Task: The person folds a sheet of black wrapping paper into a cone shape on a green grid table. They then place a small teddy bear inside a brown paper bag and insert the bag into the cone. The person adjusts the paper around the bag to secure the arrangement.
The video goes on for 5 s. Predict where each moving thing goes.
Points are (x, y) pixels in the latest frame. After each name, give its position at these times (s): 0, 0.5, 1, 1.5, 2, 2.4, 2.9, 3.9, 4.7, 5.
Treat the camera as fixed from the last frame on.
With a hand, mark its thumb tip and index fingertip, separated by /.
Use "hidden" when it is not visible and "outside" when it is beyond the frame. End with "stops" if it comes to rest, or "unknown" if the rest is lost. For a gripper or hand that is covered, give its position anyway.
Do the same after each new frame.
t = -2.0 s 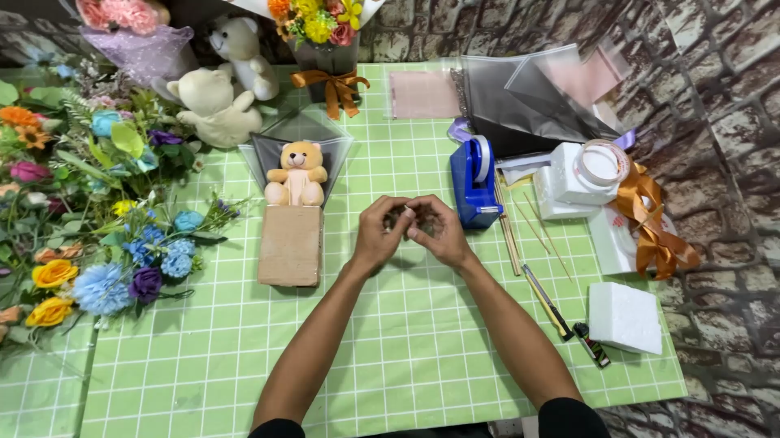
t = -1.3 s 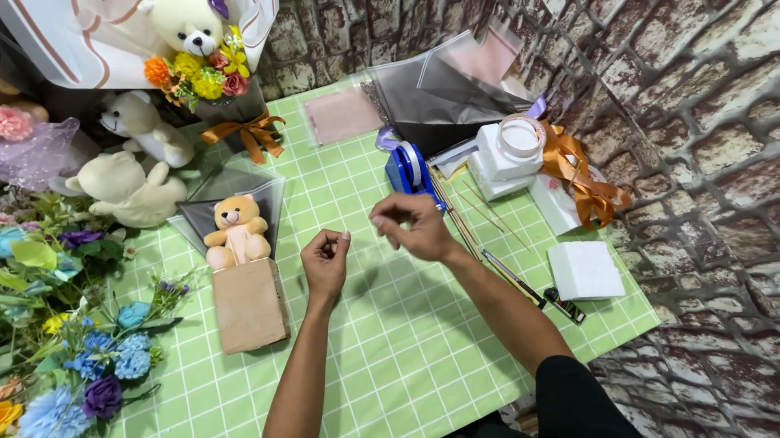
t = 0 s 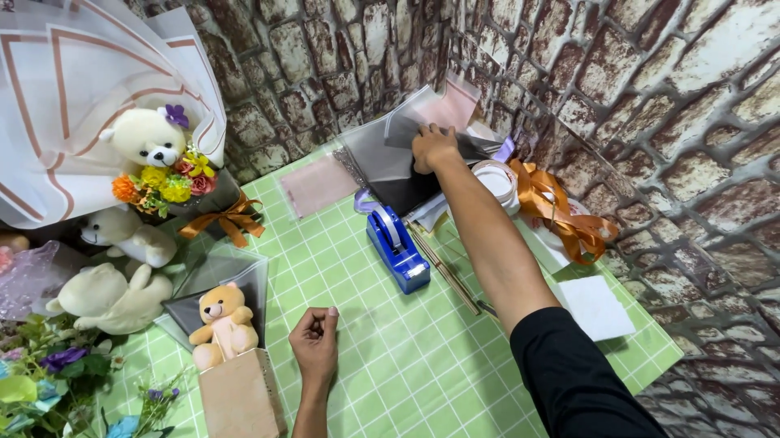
translucent black wrapping sheet: (424, 125) (364, 121) (307, 190) (290, 312) (328, 333) (337, 349) (336, 351) (355, 360) (357, 355) (355, 351)
left hand: (332, 310)/(336, 325) (331, 313)/(334, 330) (293, 329)/(284, 322) (252, 381)/(274, 343) (292, 368)/(283, 351) (274, 375)/(253, 355) (302, 387)/(264, 368) (305, 399)/(285, 384) (355, 368)/(337, 334) (355, 359)/(333, 324)
right hand: (423, 162)/(419, 147) (394, 83)/(375, 81) (364, 152)/(353, 141) (358, 298)/(351, 279) (368, 334)/(363, 304) (382, 338)/(372, 317) (384, 356)/(371, 319) (327, 390)/(314, 339) (365, 330)/(351, 311) (351, 334)/(345, 311)

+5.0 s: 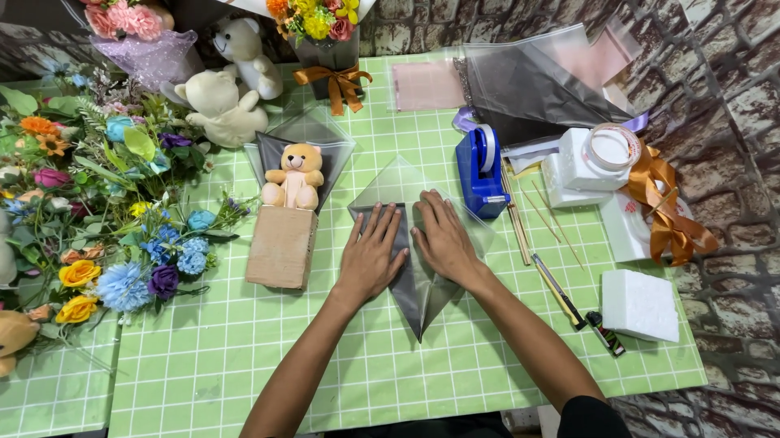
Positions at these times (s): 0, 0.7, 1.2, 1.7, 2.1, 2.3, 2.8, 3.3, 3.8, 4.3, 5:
right hand: (412, 229)/(415, 207) (411, 229)/(412, 208) (412, 228)/(405, 204) (414, 228)/(405, 204) (404, 224)/(404, 211) (400, 219)/(397, 209) (405, 213)/(394, 203) (400, 210)/(396, 201) (404, 207)/(398, 203) (415, 224)/(403, 208) (414, 224)/(403, 208)

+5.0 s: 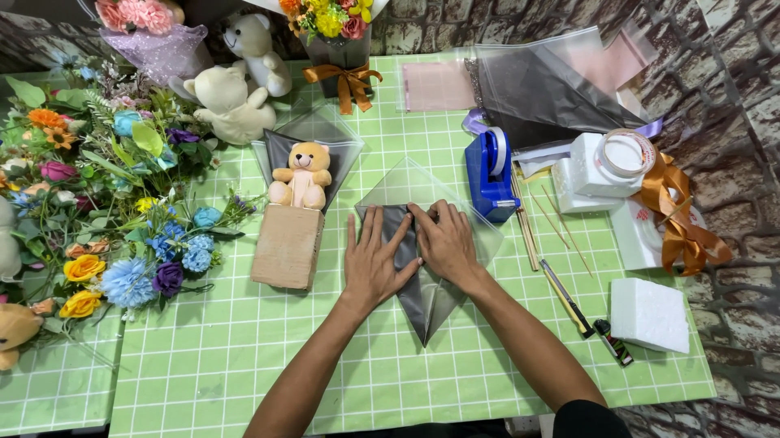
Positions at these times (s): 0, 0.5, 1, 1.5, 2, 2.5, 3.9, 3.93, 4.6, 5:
left hand: (422, 260)/(412, 217) (427, 268)/(414, 215) (430, 274)/(412, 217) (421, 262)/(410, 220) stops
right hand: (422, 225)/(412, 210) (426, 243)/(420, 218) (463, 244)/(457, 241) (438, 256)/(436, 229) (430, 268)/(428, 222) (418, 239)/(413, 213) (426, 237)/(420, 216) stops

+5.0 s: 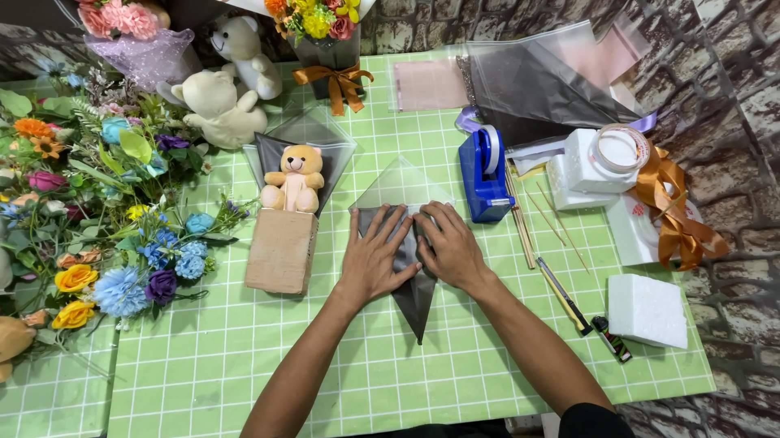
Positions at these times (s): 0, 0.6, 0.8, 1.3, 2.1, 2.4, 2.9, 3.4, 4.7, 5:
right hand: (420, 238)/(414, 216) (421, 237)/(415, 216) (421, 237)/(415, 218) (423, 237)/(415, 217) (423, 309)/(417, 312) (419, 335)/(413, 341) (438, 309)/(431, 303) (453, 247)/(446, 230) (429, 241)/(428, 213) (428, 241)/(427, 214)

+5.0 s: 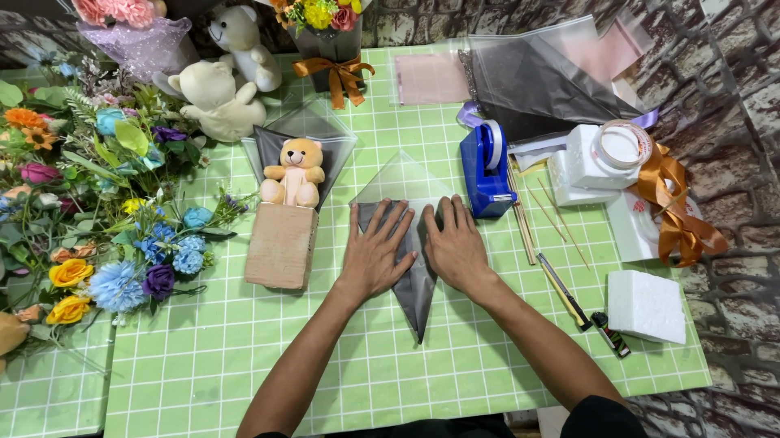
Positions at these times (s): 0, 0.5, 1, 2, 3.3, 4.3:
left hand: (417, 253)/(414, 211) (417, 252)/(414, 211) (418, 253)/(416, 211) (418, 253)/(417, 211) (420, 254)/(418, 212) (423, 292)/(408, 206)
right hand: (429, 236)/(428, 209) (426, 236)/(422, 212) (425, 237)/(425, 213) (426, 238)/(425, 214) (433, 301)/(418, 296) (427, 339)/(419, 340)

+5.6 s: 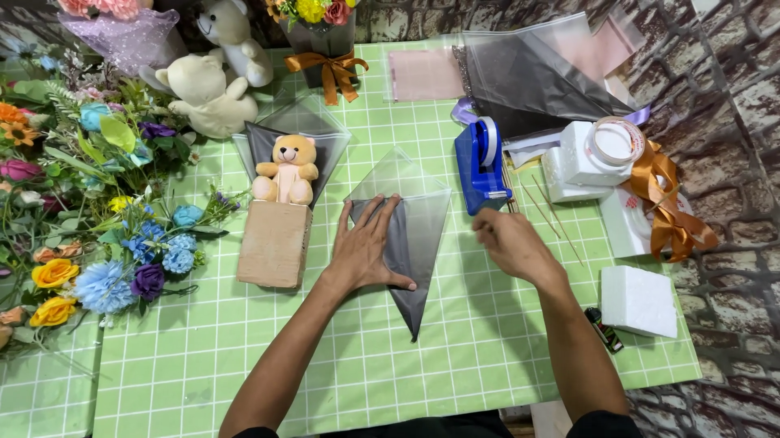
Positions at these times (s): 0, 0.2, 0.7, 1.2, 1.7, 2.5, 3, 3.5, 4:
right hand: (483, 236)/(475, 234) (421, 243)/(400, 220) (402, 220)/(407, 198) (426, 229)/(413, 233) (416, 227)/(390, 220) (502, 173)/(495, 181) (495, 215)/(492, 225) (438, 246)/(425, 244) (399, 261)/(396, 243)

